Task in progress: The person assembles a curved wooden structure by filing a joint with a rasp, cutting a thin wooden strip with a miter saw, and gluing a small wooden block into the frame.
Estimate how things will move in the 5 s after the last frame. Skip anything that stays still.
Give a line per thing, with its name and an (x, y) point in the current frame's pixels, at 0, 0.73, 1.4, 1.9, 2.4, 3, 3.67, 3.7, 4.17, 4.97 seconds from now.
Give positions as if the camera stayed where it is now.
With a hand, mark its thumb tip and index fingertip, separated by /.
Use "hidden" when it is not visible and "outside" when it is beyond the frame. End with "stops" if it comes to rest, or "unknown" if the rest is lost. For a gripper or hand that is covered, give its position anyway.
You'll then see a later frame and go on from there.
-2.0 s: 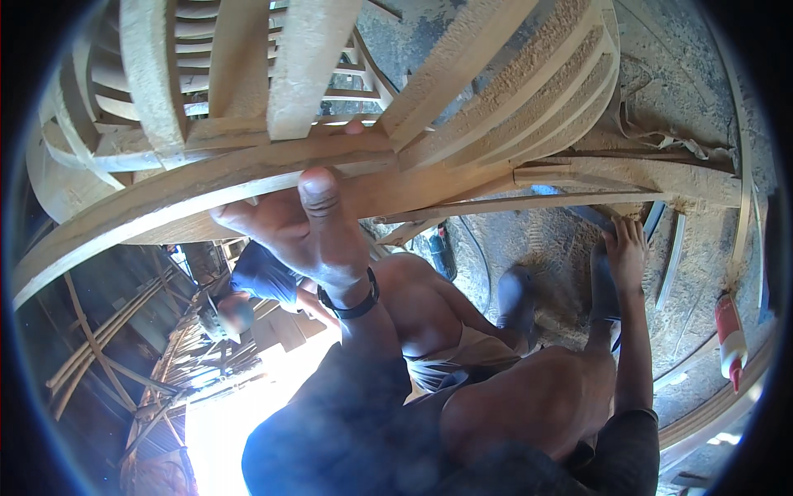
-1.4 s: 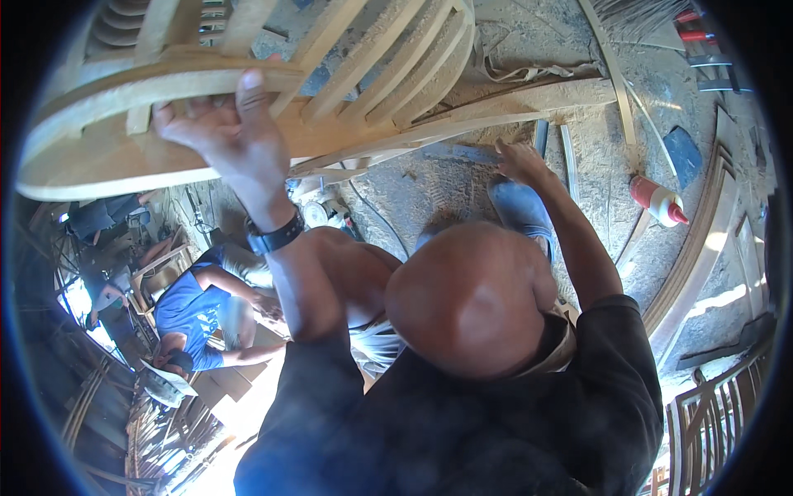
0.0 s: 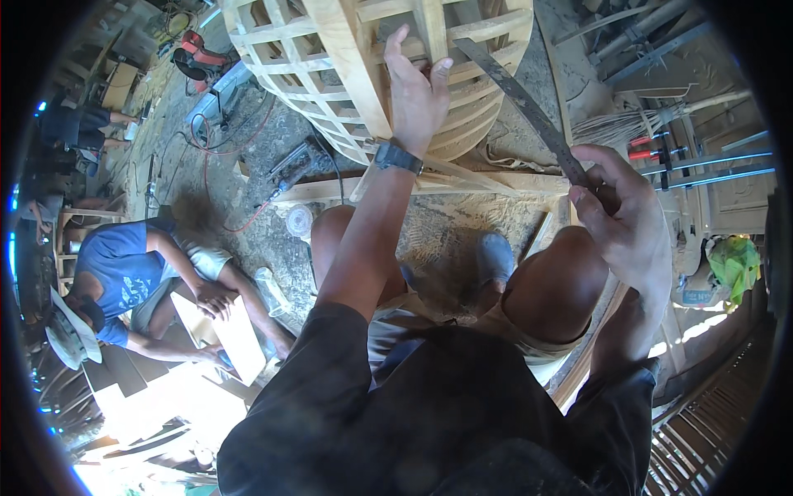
long curved wooden strip: (430, 20) (435, 18) (436, 23) (438, 21) (438, 18) (437, 19) hidden hidden hidden (446, 17)
metal try square: (545, 130) (461, 128) (440, 105) (439, 98) (436, 95) (439, 99) (466, 141) (473, 144) (479, 132) (460, 111)
left hand: (443, 62)/(403, 32) (448, 68)/(406, 48) (449, 63)/(402, 47) (452, 61)/(409, 55) (461, 73)/(415, 70) (440, 60)/(409, 57) (445, 58)/(422, 62) (448, 58)/(424, 62) (443, 61)/(425, 63) (447, 63)/(419, 68)
right hand: (577, 193)/(574, 157) (504, 177)/(506, 158) (470, 137)/(474, 124) (456, 136)/(458, 119) (448, 128)/(453, 114) (452, 125)/(461, 105) unknown

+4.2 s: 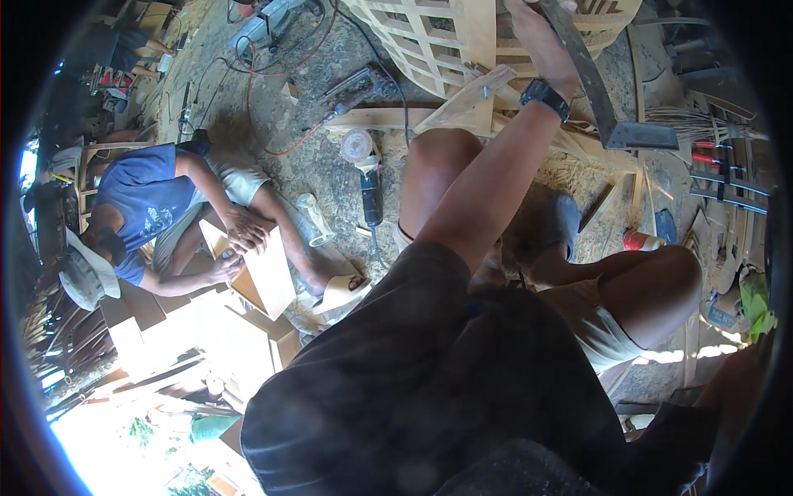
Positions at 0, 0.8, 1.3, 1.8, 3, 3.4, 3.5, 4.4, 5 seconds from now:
metal try square: (592, 84) (579, 59) (629, 145) (631, 141) (566, 78) (567, 78) (570, 78) (628, 139) (635, 137)
blue pencil: hidden (556, 13) (547, 20) outside (512, 18) (534, 2) outside stops
left hand: (558, 4)/(541, 0) (563, 7)/(534, 3) (560, 6)/(535, 6) (560, 5)/(528, 7) (566, 4)/(524, 4) (557, 11)/(518, 5) (558, 10)/(519, 2) (555, 13)/outside (558, 13)/(524, 4)

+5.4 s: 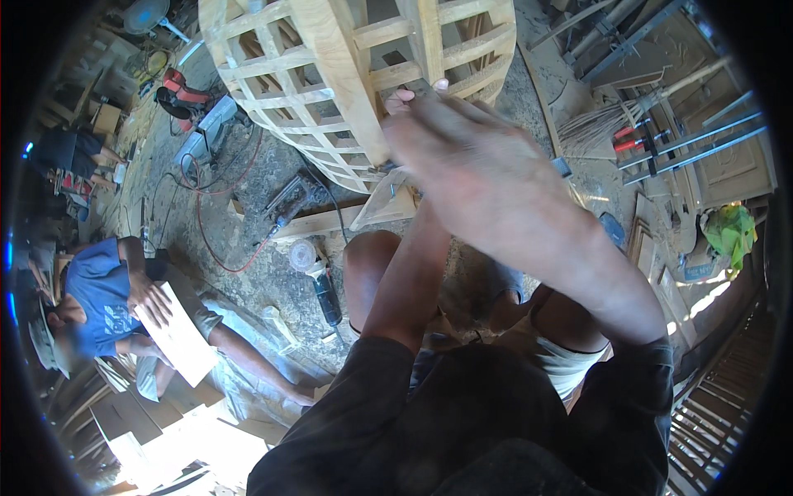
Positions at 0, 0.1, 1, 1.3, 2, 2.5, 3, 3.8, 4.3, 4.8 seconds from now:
long curved wooden strip: (429, 30) (423, 26) (407, 11) (414, 29) (192, 208) (191, 230) (160, 185) (171, 141) (181, 163) (187, 164)
metal try square: (424, 92) (438, 119) (585, 193) hidden hidden hidden hidden hidden hidden hidden
blue pencil: (441, 137) (450, 155) (621, 276) hidden hidden hidden hidden hidden hidden hidden
orange air hose: (206, 243) (206, 243) (206, 243) (206, 243) (206, 243) (206, 243) (206, 243) (236, 175) (230, 213) (249, 190)
left hand: (441, 81)/(413, 95) (436, 79)/(409, 96) (451, 120)/(413, 91) (453, 162)/(437, 134) (304, 280)/(253, 241) (143, 298)/(100, 236) (107, 169)/(102, 140) (162, 149)/(161, 149) (187, 162)/(180, 166) (191, 157)/(191, 166)
right hand: (418, 164)/(411, 138) (456, 174)/(457, 141) (609, 259)/(611, 250) (524, 266)/(530, 261) (452, 190)/(449, 189) (303, 261)/(239, 220) (363, 228)/(317, 232) (228, 158)/(232, 165) (202, 205)/(210, 212) (254, 193)/(259, 196)

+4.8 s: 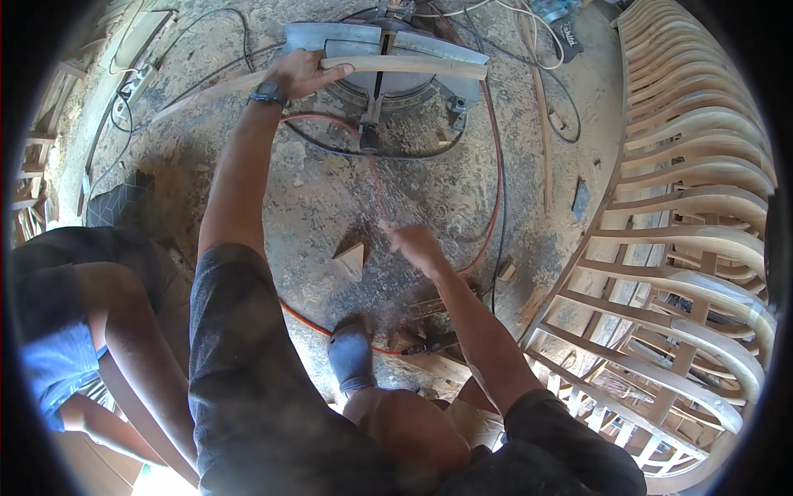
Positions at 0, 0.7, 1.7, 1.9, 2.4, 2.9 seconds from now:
long curved wooden strip: (325, 64) (291, 51) (281, 43) (284, 41) (281, 37) (288, 38)
red and silver miter saw: (384, 56) (384, 56) (388, 37) (395, 32) (394, 54) (393, 61)
orange air hose: (409, 254) (412, 226) stops
left hand: (352, 71)/(321, 67) (336, 51)/(324, 35) (333, 39)/(313, 45) (333, 35)/(312, 33) (306, 38)/(276, 35) (310, 42)/(282, 42)
right hand: (392, 235)/(394, 243) outside outside outside outside outside

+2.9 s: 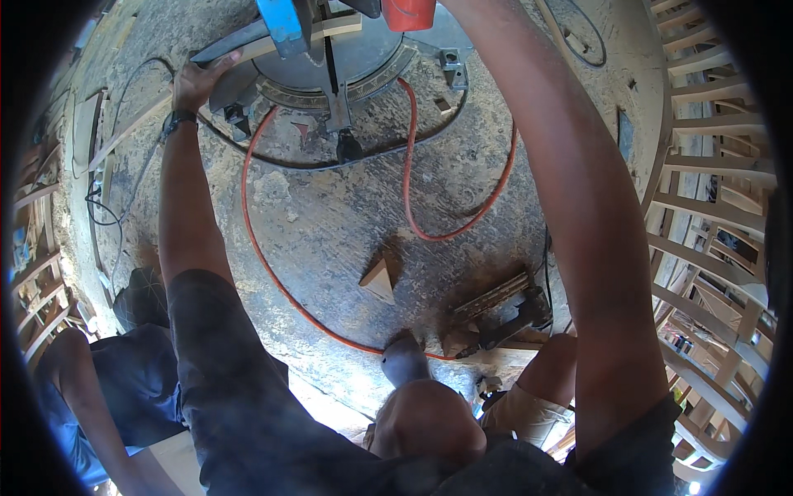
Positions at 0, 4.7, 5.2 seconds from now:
left hand: (237, 60)/(212, 71) (220, 53)/(215, 58) (214, 57)/(209, 64)

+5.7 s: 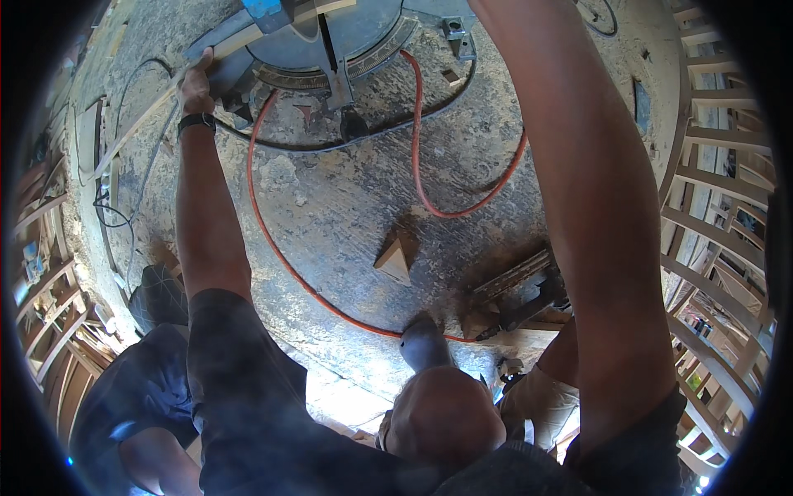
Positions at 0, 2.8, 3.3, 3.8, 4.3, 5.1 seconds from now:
red and silver miter saw: hidden hidden hidden (317, 39) (320, 39) (296, 32)

